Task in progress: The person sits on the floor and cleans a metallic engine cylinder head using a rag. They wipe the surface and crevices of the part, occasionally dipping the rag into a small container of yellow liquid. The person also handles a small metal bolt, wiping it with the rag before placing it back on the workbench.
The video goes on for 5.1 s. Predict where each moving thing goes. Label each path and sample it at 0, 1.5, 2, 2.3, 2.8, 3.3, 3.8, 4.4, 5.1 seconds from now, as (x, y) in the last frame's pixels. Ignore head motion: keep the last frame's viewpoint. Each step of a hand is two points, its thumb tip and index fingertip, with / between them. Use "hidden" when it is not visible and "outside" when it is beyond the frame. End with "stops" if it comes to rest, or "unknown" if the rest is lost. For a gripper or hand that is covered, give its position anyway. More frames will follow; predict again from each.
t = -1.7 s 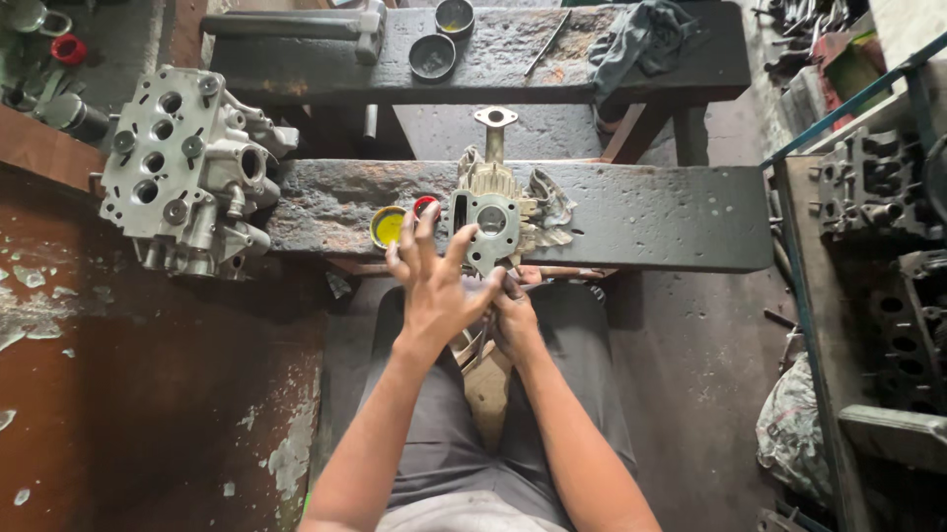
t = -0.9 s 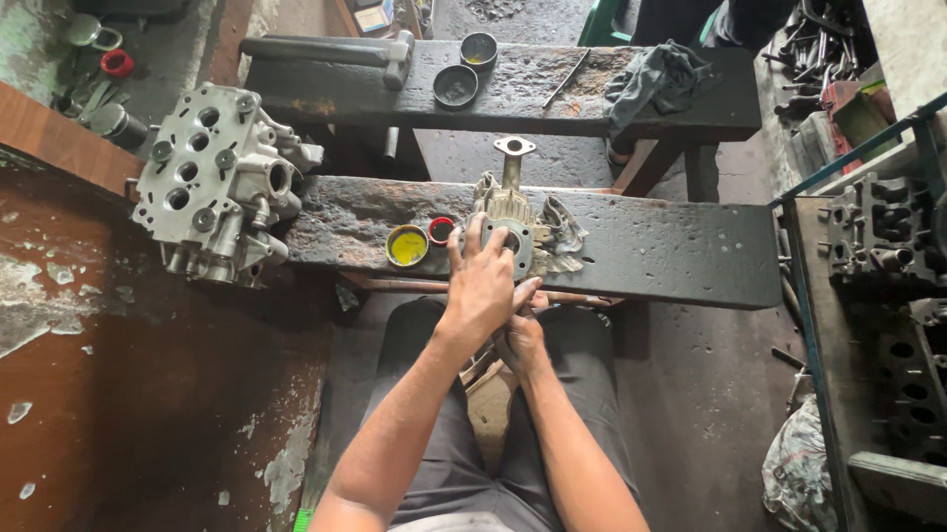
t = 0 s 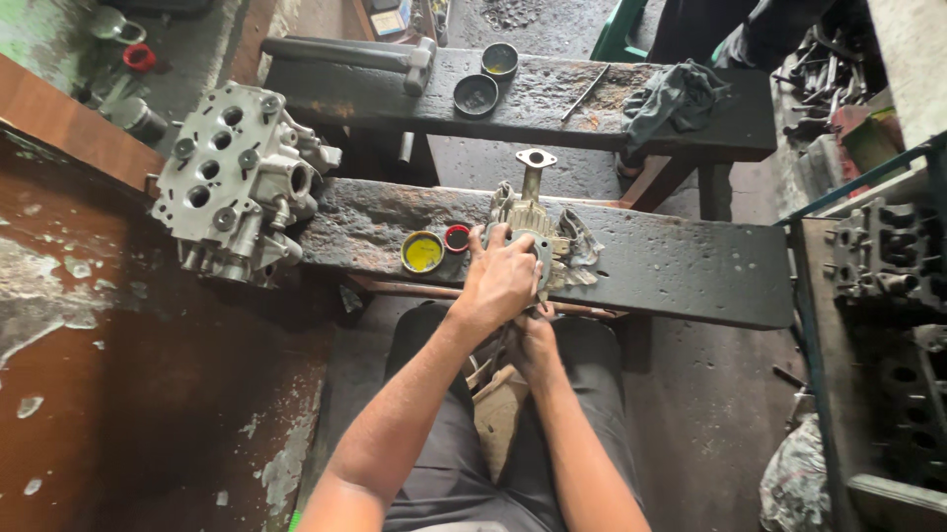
left hand: (539, 268)/(526, 272) (502, 320)/(518, 320) (500, 321)/(512, 324) (504, 315)/(512, 320) (508, 319)/(507, 321) (503, 318)/(509, 321) (504, 329)/(510, 332) stops
right hand: (510, 313)/(518, 285) (500, 321)/(495, 316) (505, 313)/(500, 309) (497, 319)/(492, 314) (492, 324)/(488, 320) (499, 314)/(496, 309) (517, 301)/(515, 296) (534, 284)/(532, 280) (490, 335)/(489, 329)

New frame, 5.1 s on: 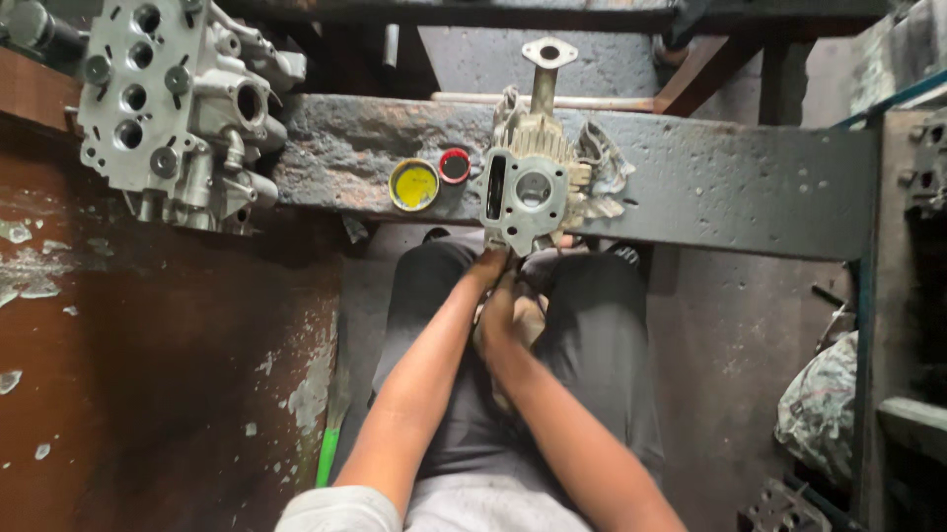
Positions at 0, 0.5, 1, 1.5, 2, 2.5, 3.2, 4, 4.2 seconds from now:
thin dark valve-lapping rod: (512, 266) (520, 265) (550, 259) hidden hidden hidden (525, 258) stops
left hand: (509, 256)/(520, 260) (501, 273)/(497, 254) (563, 274)/(534, 227) (561, 262)/(535, 209) (546, 245)/(529, 200) (536, 246)/(516, 187) (434, 209)/(417, 191) stops
right hand: (501, 266)/(500, 258) (552, 229)/(551, 221) (555, 257)/(547, 249) (515, 264)/(519, 248) (525, 250)/(525, 238) (518, 256)/(518, 245) (513, 263)/(522, 244) (514, 267)/(513, 254) (515, 266)/(510, 253)

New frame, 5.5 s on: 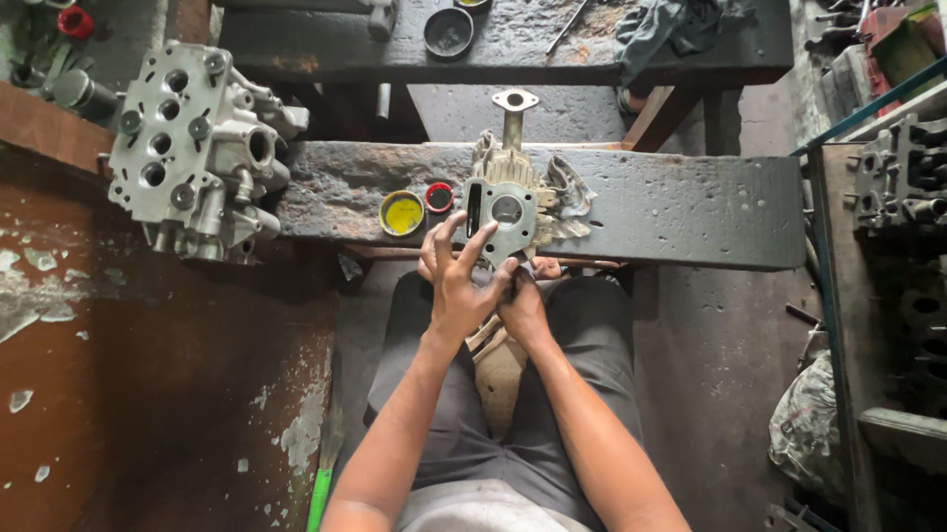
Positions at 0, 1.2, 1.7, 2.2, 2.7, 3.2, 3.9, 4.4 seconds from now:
left hand: (510, 268)/(491, 229) (515, 265)/(500, 224) (512, 260)/(503, 214) (641, 293)/(589, 218) (635, 285)/(565, 215) (504, 312)/(497, 301) (506, 286)/(496, 276) (494, 286)/(493, 269)
right hand: (498, 290)/(503, 279) (500, 287)/(507, 281) (497, 295)/(498, 283) (495, 296)/(502, 285) (489, 297)/(500, 290) (509, 285)/(507, 275) (505, 299)/(524, 284) (526, 261)/(522, 256)

